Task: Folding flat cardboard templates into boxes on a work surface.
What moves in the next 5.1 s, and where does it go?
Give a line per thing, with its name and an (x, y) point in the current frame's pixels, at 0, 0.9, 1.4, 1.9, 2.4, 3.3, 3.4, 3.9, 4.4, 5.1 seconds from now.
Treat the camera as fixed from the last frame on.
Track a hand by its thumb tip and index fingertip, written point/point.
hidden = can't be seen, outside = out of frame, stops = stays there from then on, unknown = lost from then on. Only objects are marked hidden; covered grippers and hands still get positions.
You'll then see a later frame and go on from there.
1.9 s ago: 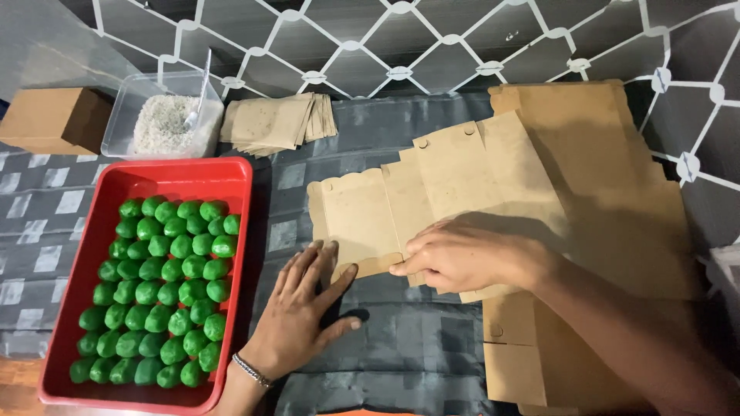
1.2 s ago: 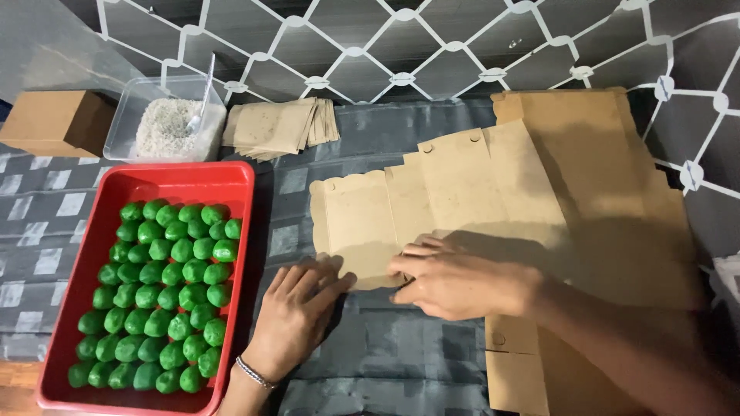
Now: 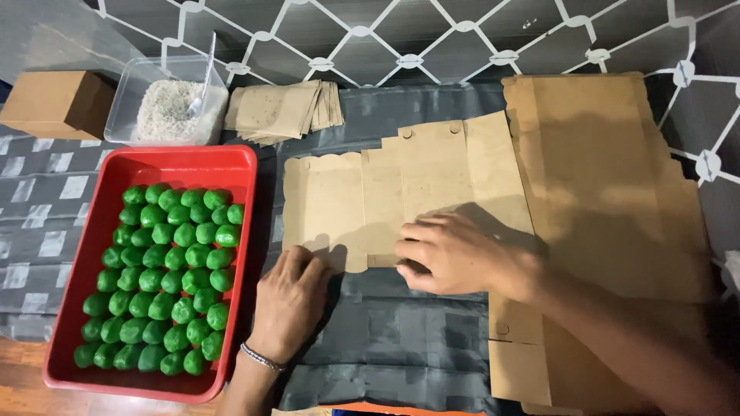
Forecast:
light brown die-cut cardboard box template: (407, 206) (408, 207) (408, 207) (406, 208) (405, 209) (393, 213) stops
left hand: (329, 268)/(317, 275) (375, 300)/(370, 264) (374, 297)/(371, 259) (377, 295)/(375, 249) (379, 300)/(367, 247) (379, 302)/(364, 248) (392, 319)/(380, 253) (397, 317)/(376, 242) (397, 314)/(381, 241) (389, 302)/(366, 233)
right hand: (399, 267)/(415, 263) (411, 278)/(432, 278) (401, 294)/(410, 256) (412, 278)/(424, 275) (408, 259)/(400, 250) (411, 252)/(402, 258) (416, 250)/(416, 260) (419, 246)/(402, 258) (418, 245)/(388, 255) (418, 255)/(389, 257)

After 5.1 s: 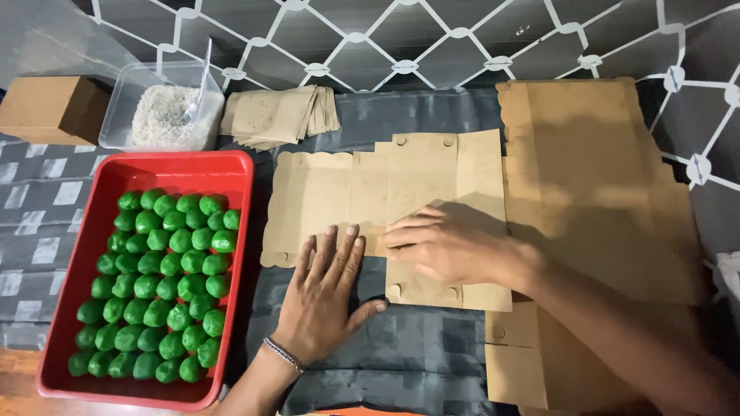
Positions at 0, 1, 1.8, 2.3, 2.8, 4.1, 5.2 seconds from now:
right hand: (415, 258)/(387, 260) (405, 257)/(367, 251) (407, 253)/(376, 255) (407, 256)/(373, 254) (412, 249)/(369, 252) (404, 258)/(369, 252) (410, 254)/(391, 261)

